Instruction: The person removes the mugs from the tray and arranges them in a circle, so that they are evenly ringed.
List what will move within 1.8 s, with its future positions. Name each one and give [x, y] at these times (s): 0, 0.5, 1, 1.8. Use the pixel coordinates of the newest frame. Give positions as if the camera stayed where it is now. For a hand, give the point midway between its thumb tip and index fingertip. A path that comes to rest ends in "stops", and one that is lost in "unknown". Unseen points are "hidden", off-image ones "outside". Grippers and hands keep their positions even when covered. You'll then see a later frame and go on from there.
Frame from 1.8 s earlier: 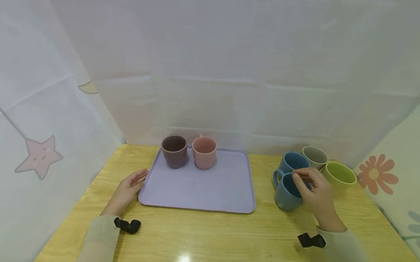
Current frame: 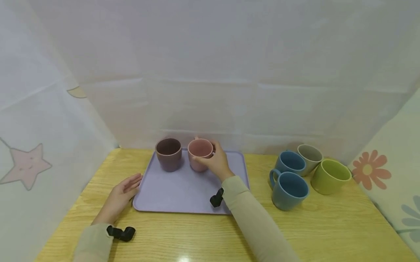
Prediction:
pink mug: [200, 154] [203, 155] [207, 167] [242, 187]
right hand: [195, 149] [197, 153] [202, 164] [238, 181]

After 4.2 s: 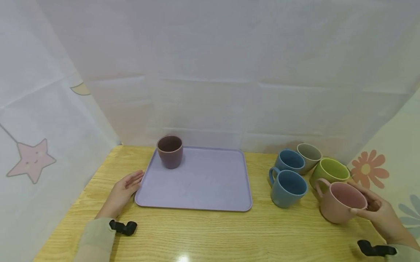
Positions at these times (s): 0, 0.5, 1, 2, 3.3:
right hand: [346, 195] [346, 195] [349, 194] [343, 173] unknown

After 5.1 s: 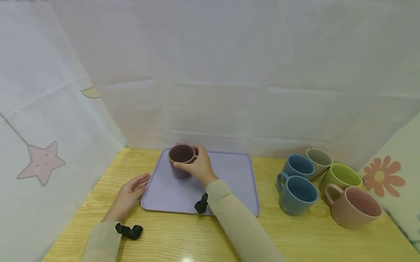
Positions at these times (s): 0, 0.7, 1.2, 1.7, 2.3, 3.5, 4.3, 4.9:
dark brown mug: [182, 160] [190, 170] [207, 179] [226, 185] [268, 205] [339, 237] [333, 221] hidden
right hand: [177, 156] [186, 165] [203, 174] [222, 181] [266, 200] [340, 234] [336, 216] unknown

